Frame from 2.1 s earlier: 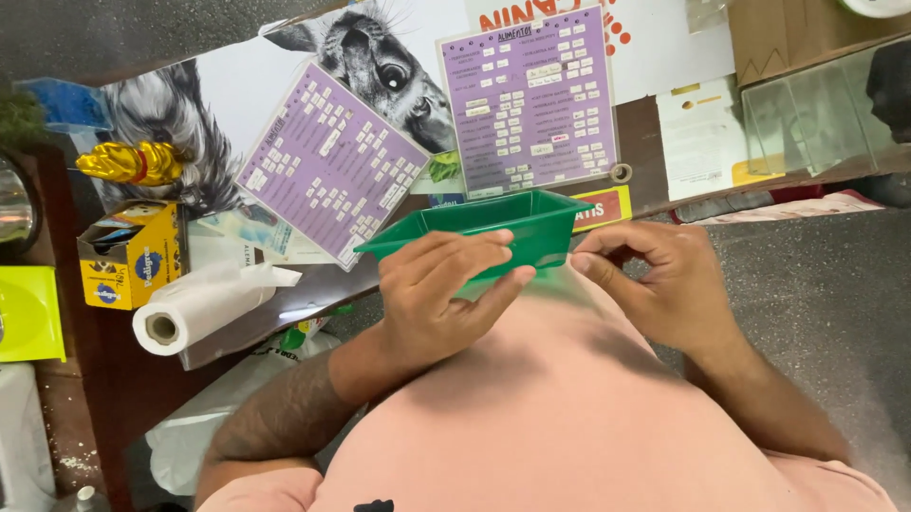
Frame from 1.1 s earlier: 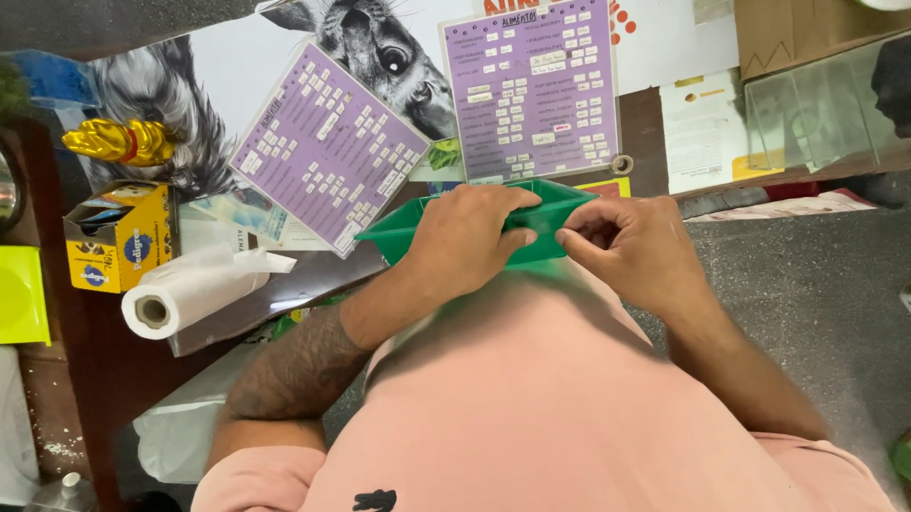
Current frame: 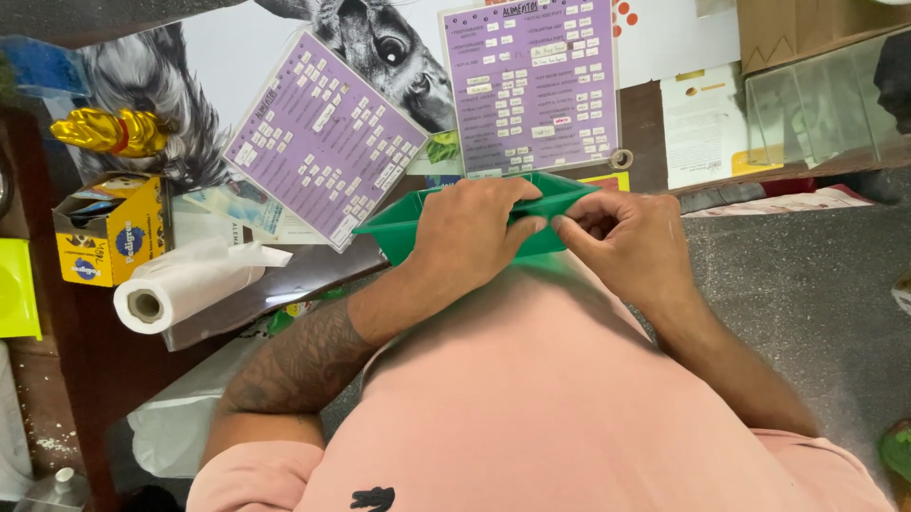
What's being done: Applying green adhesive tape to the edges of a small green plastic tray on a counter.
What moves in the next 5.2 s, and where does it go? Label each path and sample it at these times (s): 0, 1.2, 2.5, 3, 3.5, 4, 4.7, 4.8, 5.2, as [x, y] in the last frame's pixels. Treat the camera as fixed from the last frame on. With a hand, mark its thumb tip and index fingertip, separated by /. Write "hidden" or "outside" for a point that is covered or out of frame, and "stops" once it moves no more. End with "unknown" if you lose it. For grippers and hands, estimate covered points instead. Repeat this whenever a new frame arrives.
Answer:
left hand: [535, 220]/[529, 191] [543, 194]/[544, 171] [555, 198]/[554, 201] [554, 197]/[554, 198] [551, 199]/[545, 199] [548, 195]/[543, 195] [547, 191]/[543, 195] stops
right hand: [558, 224]/[570, 224] [573, 216]/[584, 208] [576, 218]/[585, 213] [563, 218]/[583, 211] [559, 216]/[578, 213] [558, 217]/[579, 205] [560, 214]/[580, 202] [558, 212]/[582, 197] [556, 214]/[593, 169]

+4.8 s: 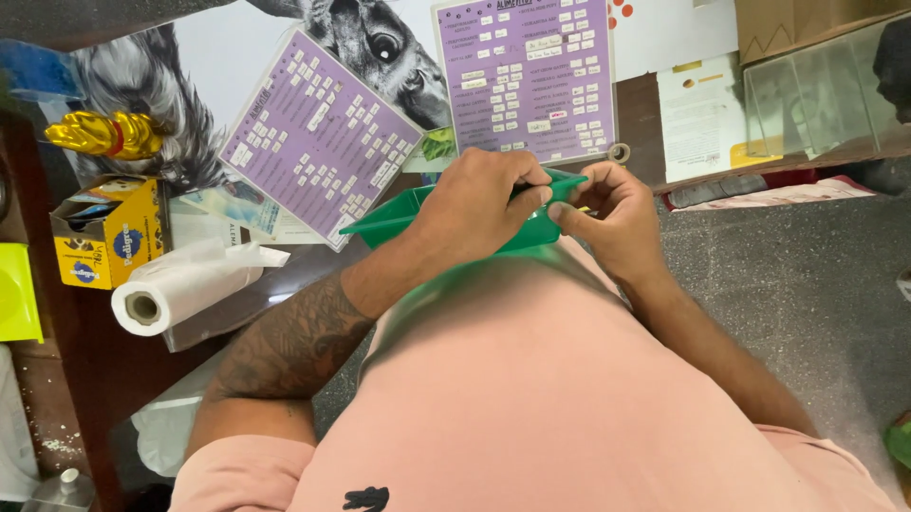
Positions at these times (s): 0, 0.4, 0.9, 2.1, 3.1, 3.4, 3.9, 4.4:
green plastic tray: [467, 215] [464, 215] [464, 221] [463, 221] [462, 211] [461, 211] [456, 208] [443, 214]
left hand: [538, 183]/[537, 189] [541, 183]/[534, 191] [544, 191]/[542, 195] [541, 200]/[543, 184] [538, 187]/[532, 169] [538, 187]/[532, 171] [528, 174]/[516, 163] [496, 173]/[490, 144]
right hand: [553, 208]/[577, 192] [550, 210]/[587, 163] [535, 214]/[570, 154] [543, 233]/[542, 198] [524, 209]/[547, 206] [511, 204]/[548, 192] [529, 230]/[574, 116] [569, 160]/[572, 139]

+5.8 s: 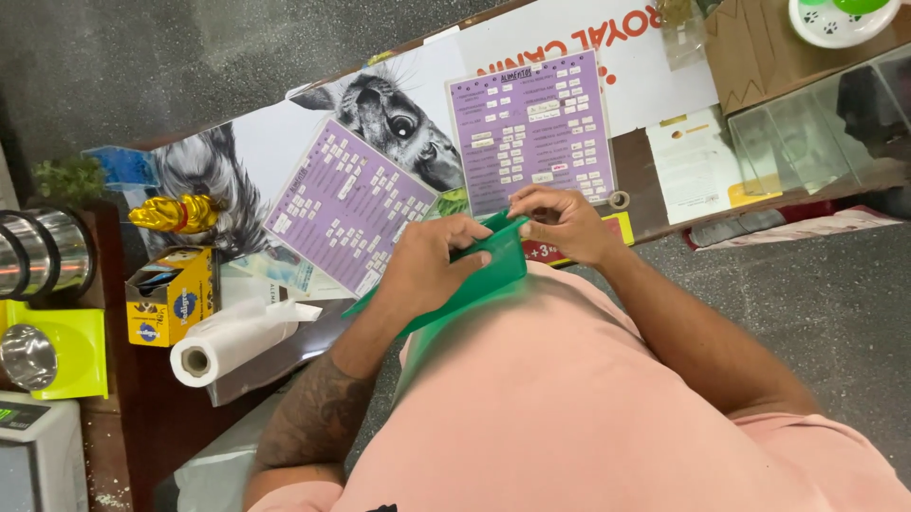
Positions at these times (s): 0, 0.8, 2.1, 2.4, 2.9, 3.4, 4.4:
right hand: [521, 231]/[512, 215] [527, 256]/[527, 226] [535, 213]/[531, 212] [539, 210]/[539, 212] [539, 217]/[542, 214] [521, 272]/[514, 249] [616, 218]/[620, 208]

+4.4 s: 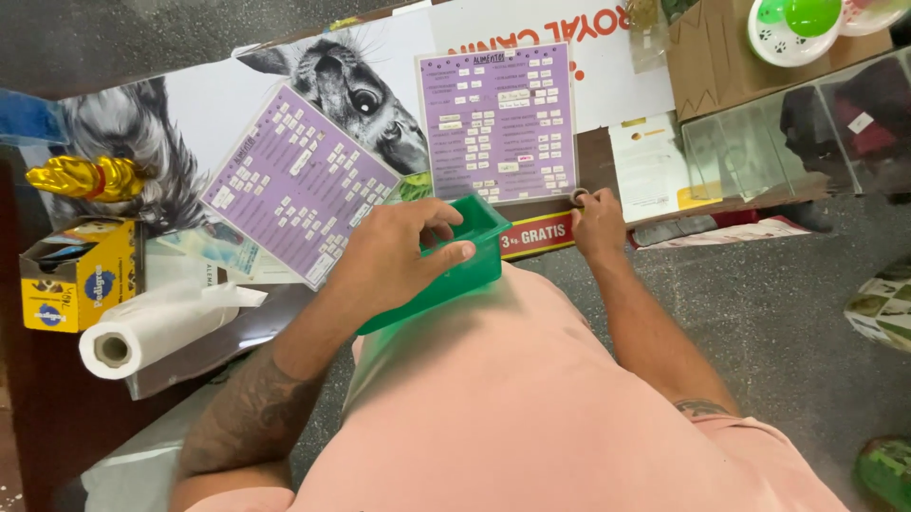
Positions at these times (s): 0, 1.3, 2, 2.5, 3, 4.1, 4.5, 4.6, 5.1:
green plastic tray: [434, 263] [394, 249] stops
small roll of adhesive tape: [581, 198] [509, 257] [540, 243] hidden hidden [552, 200] stops
strip of clear tape: hidden hidden [471, 251] hidden hidden hidden hidden hidden [543, 204]
left hand: [464, 250]/[456, 221] [494, 256]/[488, 252] [419, 256]/[418, 261] [348, 487]/outside outside outside [426, 491]/[434, 446] [432, 448]/[441, 386] [465, 258]/[447, 211]
right hand: [575, 213]/[579, 203] [507, 279]/[516, 257] [530, 254]/[530, 230] [833, 374]/[830, 359] unknown

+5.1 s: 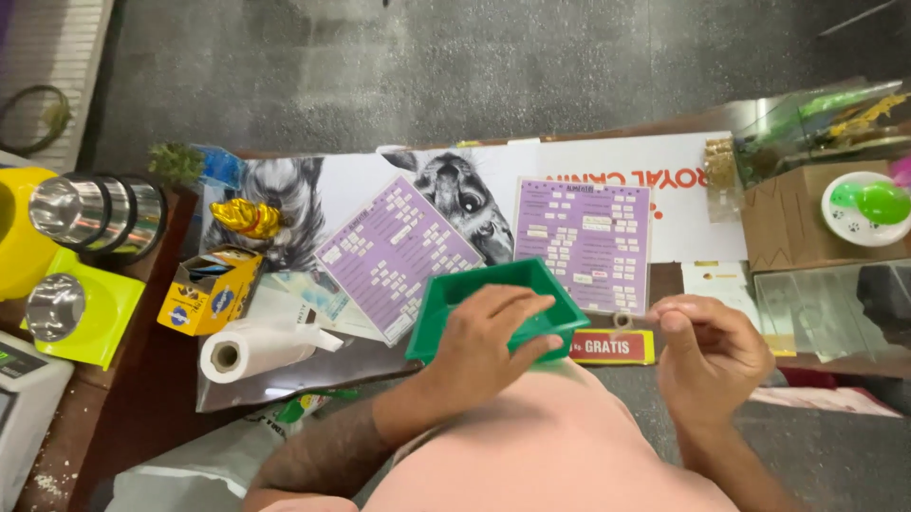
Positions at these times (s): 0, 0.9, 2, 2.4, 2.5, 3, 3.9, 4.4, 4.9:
green plastic tray: [495, 313] [506, 326] [514, 310] stops
strip of clear tape: [635, 314] hidden [589, 311] [576, 318] [577, 317] [572, 309] [577, 326] [567, 350] [574, 325]
left hand: [560, 344]/[551, 303] [540, 314]/[545, 301] [561, 323]/[547, 320] [562, 322]/[542, 317] [561, 321]/[542, 318] [555, 317]/[537, 315] [550, 342]/[547, 322] [554, 344]/[551, 320] [561, 334]/[553, 317]
right hand: [665, 314]/[677, 312] [579, 378]/[587, 361] [591, 315]/[598, 310] [591, 317]/[597, 316] [590, 314]/[596, 314] [588, 313]/[596, 312] [587, 330]/[604, 323] [566, 358]/[584, 351] [585, 319]/[602, 312]

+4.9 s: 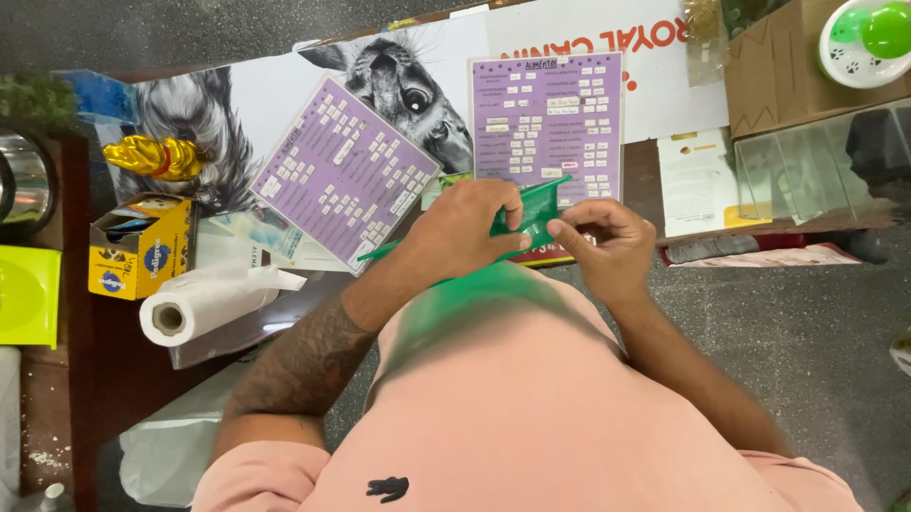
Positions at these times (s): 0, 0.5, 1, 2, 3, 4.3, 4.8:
green plastic tray: [473, 228] [472, 228] [472, 230] [473, 237] [466, 247] [472, 239] [475, 230]
strip of clear tape: [538, 232] [544, 224] [536, 256] [547, 249] hidden hidden [522, 211]
left hand: [523, 245]/[512, 227] [524, 241]/[508, 225] [524, 271]/[518, 228] [533, 234]/[532, 240] [524, 240]/[523, 240] [513, 234]/[542, 207] [528, 241]/[541, 198]
right hand: [549, 224]/[568, 213] [553, 216]/[572, 208] [542, 251]/[556, 239] [552, 255]/[568, 242] [544, 261]/[554, 254] [541, 233]/[550, 224] [545, 218]/[559, 211]

